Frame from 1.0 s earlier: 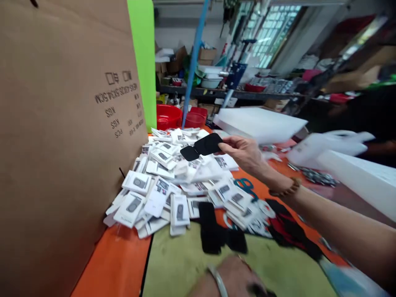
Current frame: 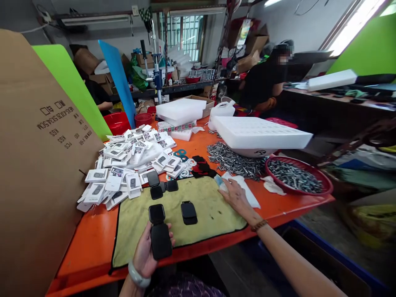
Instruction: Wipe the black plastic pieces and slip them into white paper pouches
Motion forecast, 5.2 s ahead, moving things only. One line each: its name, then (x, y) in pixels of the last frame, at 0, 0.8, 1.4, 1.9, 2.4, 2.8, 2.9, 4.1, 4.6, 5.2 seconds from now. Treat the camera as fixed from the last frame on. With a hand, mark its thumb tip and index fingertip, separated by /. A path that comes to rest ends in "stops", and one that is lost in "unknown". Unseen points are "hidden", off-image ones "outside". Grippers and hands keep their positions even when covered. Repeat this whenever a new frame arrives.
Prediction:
black hinged plastic piece: (160, 233) (165, 268) (154, 277) (138, 257) (161, 224) (157, 228) stops
black hinged plastic piece: (170, 186) (170, 186) (170, 186) (170, 186) (170, 186) (167, 186) (166, 187) (165, 184) (166, 173) (174, 172)
blue and white wiping glove: (221, 183) (167, 217) (180, 234) (164, 249) (211, 233) (185, 195) (184, 196) (176, 185) (181, 187) (187, 195)
left hand: (153, 222)/(165, 220) (163, 231)/(176, 232) (158, 232)/(171, 240) (150, 228)/(159, 228) (172, 211)/(167, 205) (164, 226)/(162, 214) (161, 226)/(159, 215) (130, 212)/(129, 208) (117, 212)/(117, 214) (131, 203)/(138, 209)
right hand: (220, 188)/(220, 180) (169, 225)/(163, 216) (169, 235)/(168, 234) (158, 258)/(151, 249) (194, 213)/(200, 222) (174, 190)/(169, 183) (172, 191)/(167, 183) (172, 188)/(167, 178) (171, 178)/(174, 175) (174, 182)/(180, 180)

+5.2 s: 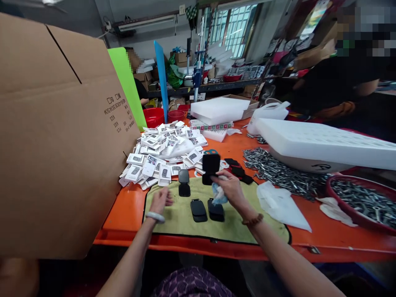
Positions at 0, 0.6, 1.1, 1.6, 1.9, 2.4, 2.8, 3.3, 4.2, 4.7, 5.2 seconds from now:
black hinged plastic piece: (210, 167) (188, 221) (192, 220) (191, 227) (181, 232) (179, 229) (173, 207) (171, 211) stops
black hinged plastic piece: (184, 183) (184, 183) (184, 183) (184, 183) (184, 183) (184, 183) (184, 183) (179, 184) (193, 228) (191, 235) (185, 237)
blue and white wiping glove: (218, 194) (208, 208) (213, 223) (204, 232) (202, 222) (200, 209) (198, 201) (194, 200) (217, 211) (204, 233) (200, 255)
left hand: (165, 187)/(169, 194) (179, 202)/(195, 211) (194, 216)/(194, 215) (185, 218)/(199, 231) (174, 216)/(185, 223) (177, 217)/(181, 222) (175, 207)/(172, 200) (161, 198)/(166, 197) (184, 217)/(198, 227) (182, 219)/(191, 220) (185, 224)/(186, 220)
right hand: (211, 177)/(216, 176) (198, 205)/(194, 203) (196, 197)/(200, 206) (191, 212)/(188, 209) (185, 241)/(178, 224) (181, 233)/(177, 224) (187, 187)/(191, 187) (184, 192)/(187, 192) (205, 192)/(204, 199) (196, 224)/(191, 220) (190, 236)/(184, 235)

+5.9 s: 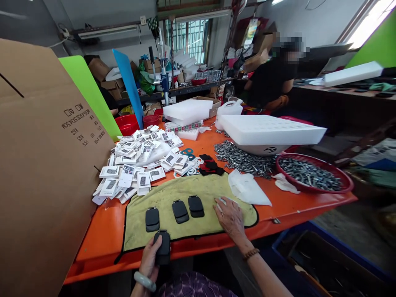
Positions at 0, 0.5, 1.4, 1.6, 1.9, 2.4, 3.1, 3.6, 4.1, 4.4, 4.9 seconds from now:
black hinged plastic piece: (152, 219) (152, 219) (152, 219) (152, 219) (152, 219) (152, 219) (154, 224) (167, 215) (158, 219) stops
black hinged plastic piece: (163, 247) (164, 246) (163, 246) (162, 246) (162, 246) (138, 238) (127, 235) (136, 223) (140, 223) stops
blue and white wiping glove: (223, 204) (221, 205) (222, 207) (222, 207) (221, 207) (229, 210) stops
left hand: (166, 234)/(165, 235) (163, 235)/(164, 234) (161, 235)/(164, 234) (161, 236)/(164, 234) (163, 238)/(164, 237) (134, 234)/(127, 238) (129, 240)/(121, 237) (141, 223)/(131, 221) (145, 223)/(132, 212) (146, 226)/(137, 216) (168, 228)/(164, 210)
right hand: (217, 205)/(216, 199) (217, 205)/(217, 199) (216, 205)/(217, 200) (216, 205)/(217, 200) (216, 206)/(217, 200) (187, 200)/(186, 195) (156, 226)/(151, 215) (172, 212)/(173, 208) (158, 227)/(163, 218) (174, 218)/(169, 211) (180, 213)/(175, 205)

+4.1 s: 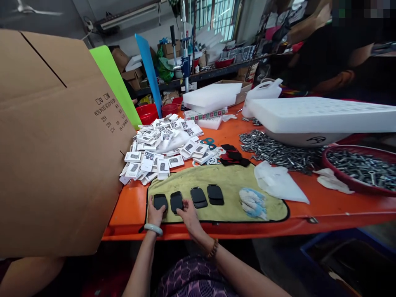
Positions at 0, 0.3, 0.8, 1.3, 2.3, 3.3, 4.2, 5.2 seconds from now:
black hinged plastic piece: (215, 195) (215, 195) (215, 195) (215, 195) (213, 201) (209, 204) stops
left hand: (165, 204)/(152, 194) (165, 207)/(157, 198) (186, 211)/(183, 195) (186, 210)/(182, 195) (201, 205)/(199, 194) (204, 215)/(197, 195) (163, 199)/(165, 193) (163, 199)/(165, 192)
right hand: (177, 209)/(181, 201) (193, 202)/(188, 196) (199, 200)/(193, 192) (202, 195)/(204, 189) (208, 194)/(210, 189) (214, 208)/(213, 200) (221, 198)/(216, 194) (223, 199)/(218, 195)

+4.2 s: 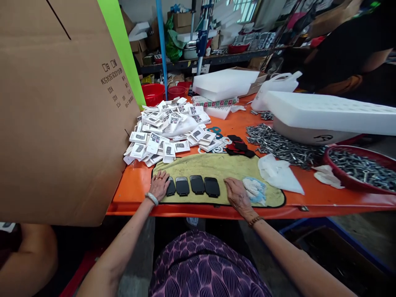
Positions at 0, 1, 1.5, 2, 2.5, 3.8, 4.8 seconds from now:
left hand: (168, 181)/(170, 175) (168, 181)/(169, 175) (168, 181)/(172, 176) (168, 183)/(172, 175) (168, 183)/(173, 175) (191, 198)/(193, 183) (159, 192)/(152, 190)
right hand: (227, 184)/(221, 180) (228, 184)/(222, 181) (229, 185)/(224, 181) (227, 186)/(224, 181) (228, 186)/(225, 182) (201, 193)/(194, 182) (276, 169)/(273, 170)

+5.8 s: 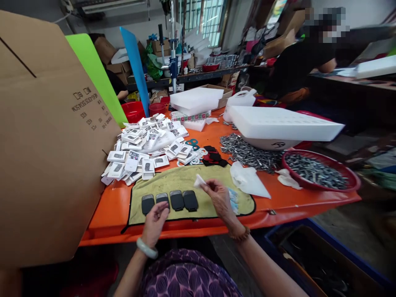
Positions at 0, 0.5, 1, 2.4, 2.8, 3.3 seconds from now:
black hinged plastic piece: (148, 205) (148, 205) (148, 205) (148, 208) (147, 205) (152, 212)
white paper pouch: (200, 181) (168, 227) (168, 237) (140, 228) (141, 230) (144, 233)
left hand: (167, 208)/(166, 203) (168, 213)/(165, 217) (163, 213)/(166, 228) (137, 235)/(138, 237) (136, 235)/(138, 237) (149, 227)/(146, 231)
right hand: (201, 184)/(205, 185) (170, 220)/(169, 204) (169, 220)/(176, 228) (149, 210)/(147, 198) (147, 203)/(148, 197) (150, 211)/(153, 204)

